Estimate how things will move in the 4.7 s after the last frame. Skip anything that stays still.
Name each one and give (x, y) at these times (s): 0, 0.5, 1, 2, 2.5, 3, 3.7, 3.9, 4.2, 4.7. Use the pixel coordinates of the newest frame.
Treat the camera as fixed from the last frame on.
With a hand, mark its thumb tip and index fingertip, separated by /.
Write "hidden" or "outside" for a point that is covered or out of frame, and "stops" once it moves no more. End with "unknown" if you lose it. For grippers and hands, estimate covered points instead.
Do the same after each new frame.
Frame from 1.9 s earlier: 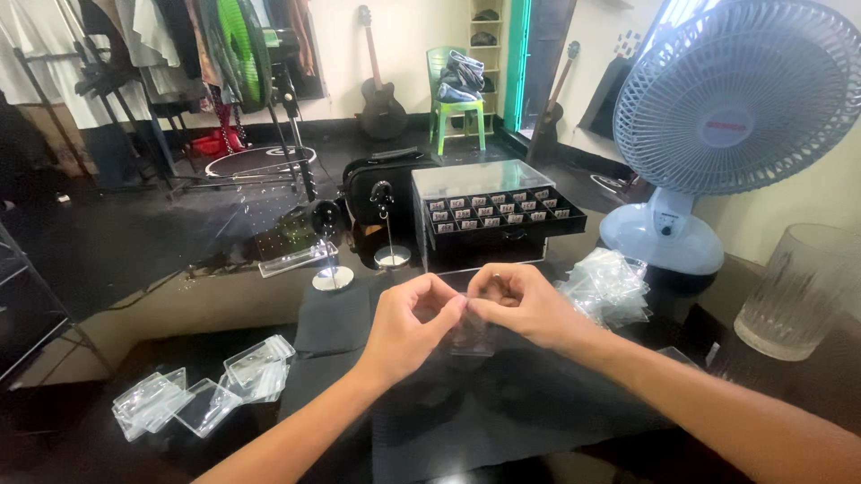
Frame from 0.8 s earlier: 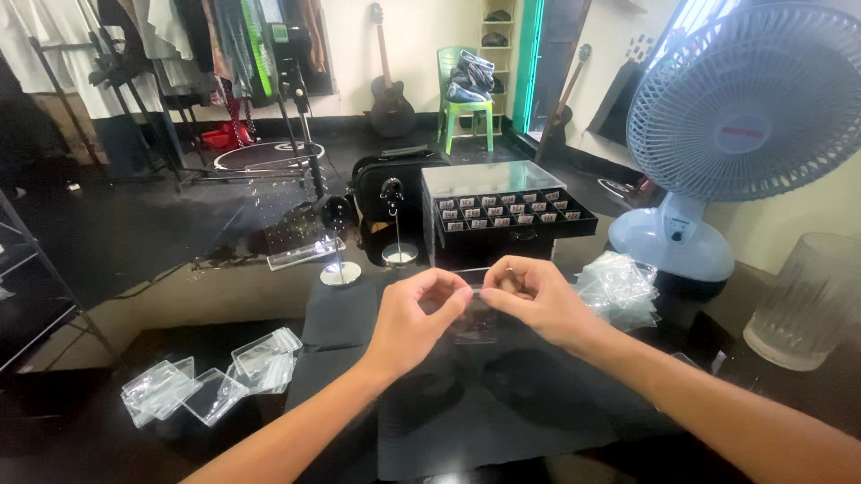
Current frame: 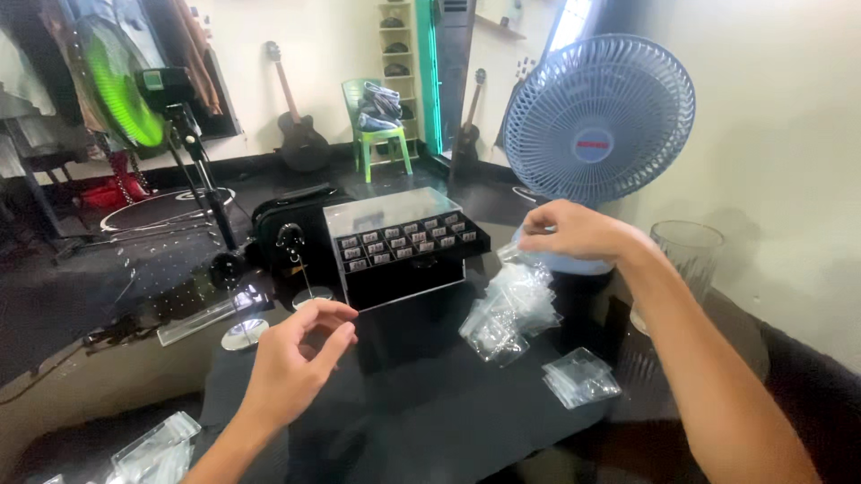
small clear zip bag: (519, 257) (493, 312) (464, 373) stops
small clear zip bag: hidden hidden (138, 475) (332, 367) (382, 384) (399, 364) (369, 345) (367, 350) stops
metal tweezers: hidden hidden hidden hidden (411, 328) (431, 310) (462, 283) (472, 274) (466, 220) (454, 224)
left hand: (347, 329)/(357, 322) (277, 332)/(262, 350) (151, 465)/(148, 437) (337, 338)/(351, 353) (379, 357)/(377, 355) (387, 372)/(381, 361) (377, 360)/(375, 317) (387, 367)/(377, 320) (394, 371)/(381, 324) (390, 372)/(386, 330)
right hand: (516, 243)/(529, 251) (505, 244)/(514, 250) (435, 322)/(446, 332) (399, 341)/(392, 343) (395, 343)/(390, 354) (399, 353)/(391, 351) (433, 280)/(414, 294) (489, 198)/(468, 247) (466, 206)/(474, 213) (441, 221)/(459, 228)

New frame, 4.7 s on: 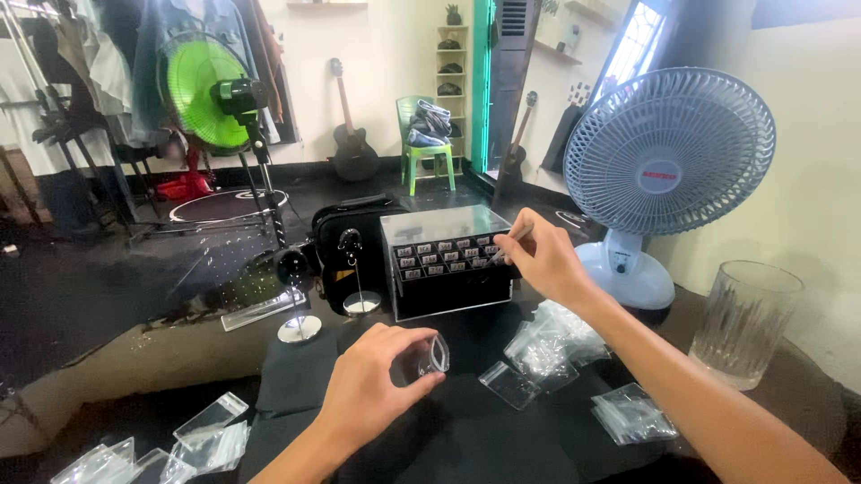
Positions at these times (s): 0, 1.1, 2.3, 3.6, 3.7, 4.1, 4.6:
small clear zip bag: (422, 359) (419, 356) (442, 379) (519, 352) (525, 359) (525, 366) hidden
small clear zip bag: (211, 418) (211, 418) (211, 418) (211, 418) (211, 418) (211, 418) (231, 399)
metal tweezers: (510, 242) (467, 314) (468, 336) hidden hidden hidden hidden
left hand: (439, 379)/(437, 338) (444, 376)/(425, 342) (435, 349)/(438, 358) (397, 341)/(403, 330) (385, 337)/(389, 332) (236, 391)/(224, 381) (225, 395)/(222, 389)
right hand: (497, 239)/(515, 247) (456, 307)/(470, 312) (443, 350)/(441, 353) (509, 333)/(513, 336) (513, 340)/(517, 336) (502, 333)/(502, 325) (481, 346)/(481, 351)

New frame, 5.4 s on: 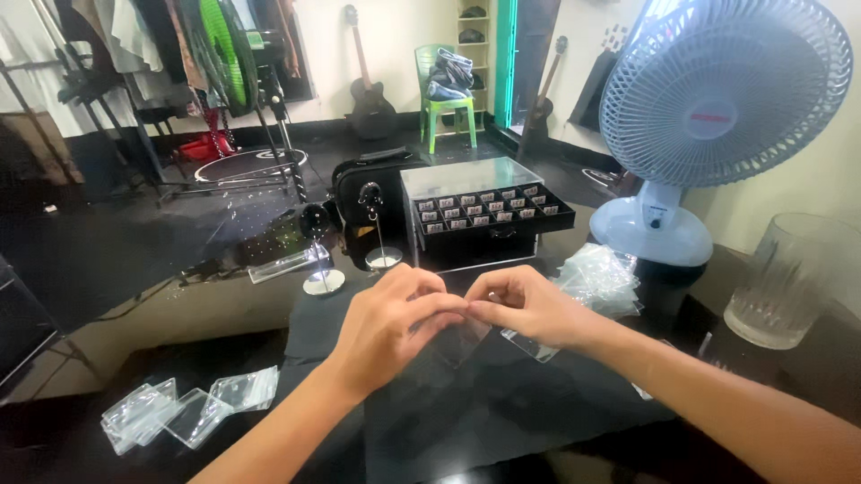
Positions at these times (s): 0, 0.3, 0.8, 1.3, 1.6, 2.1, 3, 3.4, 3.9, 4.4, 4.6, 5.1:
small clear zip bag: (460, 340) (460, 341) (447, 324) (431, 304) (435, 308) (435, 309) (438, 306) (439, 309) (459, 327) (460, 326) (459, 322) (459, 314)
metal tweezers: hidden hidden hidden (568, 204) (546, 181) (536, 190) (491, 256) (487, 267) (484, 279) (480, 290) (478, 285) (487, 280)
left hand: (455, 315)/(459, 309) (461, 319)/(454, 316) (468, 331)/(452, 307) (449, 316)/(442, 270) (453, 319)/(448, 277) (452, 322)/(448, 279) (463, 320)/(452, 275) (472, 323)/(455, 287) (452, 302)/(452, 302) (450, 303)/(449, 300) (448, 299)/(448, 300) (446, 296)/(446, 296)
right hand: (468, 306)/(459, 313) (466, 310)/(460, 313) (468, 304)/(463, 301) (601, 160)/(565, 196) (554, 153)/(544, 182) (527, 178)/(524, 188) (485, 235)/(483, 265) (473, 266)/(475, 281) (456, 300)/(463, 307) (460, 302)/(459, 304) (460, 298)/(458, 299) (464, 288)/(460, 291)

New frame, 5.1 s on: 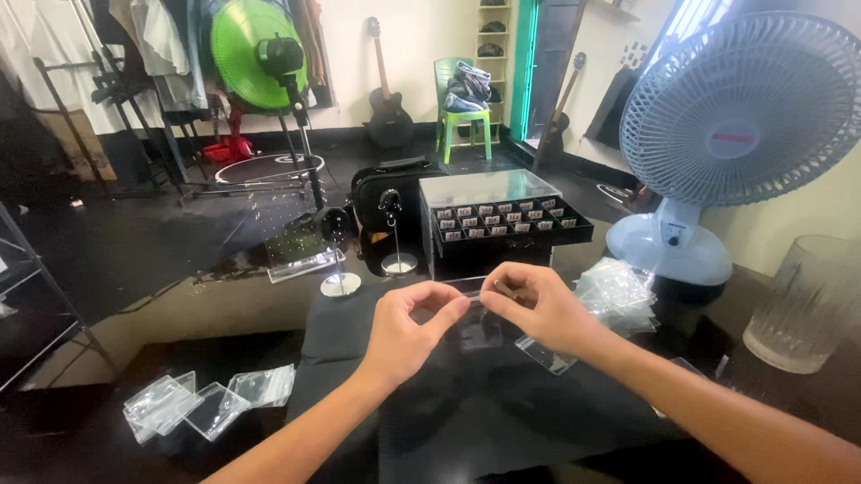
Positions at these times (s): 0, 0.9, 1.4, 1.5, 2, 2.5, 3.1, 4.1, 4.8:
small clear zip bag: (479, 321) (537, 299) (567, 325) (567, 325) hidden hidden hidden hidden hidden
small clear zip bag: hidden hidden (258, 386) (258, 386) (253, 387) (254, 378) (290, 316) (477, 335) (469, 331)
metal tweezers: (507, 289) hidden hidden hidden (521, 300) (523, 307) (519, 300) (501, 310) (504, 303)
left hand: (467, 303)/(466, 303) (422, 277)/(421, 279) (256, 379)/(256, 338) (254, 382)/(256, 341) (260, 394)/(270, 371) (265, 368)/(265, 366) (311, 302)/(313, 303) (469, 316)/(475, 317) (490, 344)/(474, 316)
right hand: (484, 296)/(480, 299) (536, 282)/(534, 286) (562, 300)/(557, 287) (551, 284)/(547, 273) (517, 312)/(511, 310) (515, 314)/(508, 313) (510, 309)/(501, 312) (490, 322)/(494, 332) (489, 313)/(497, 325)

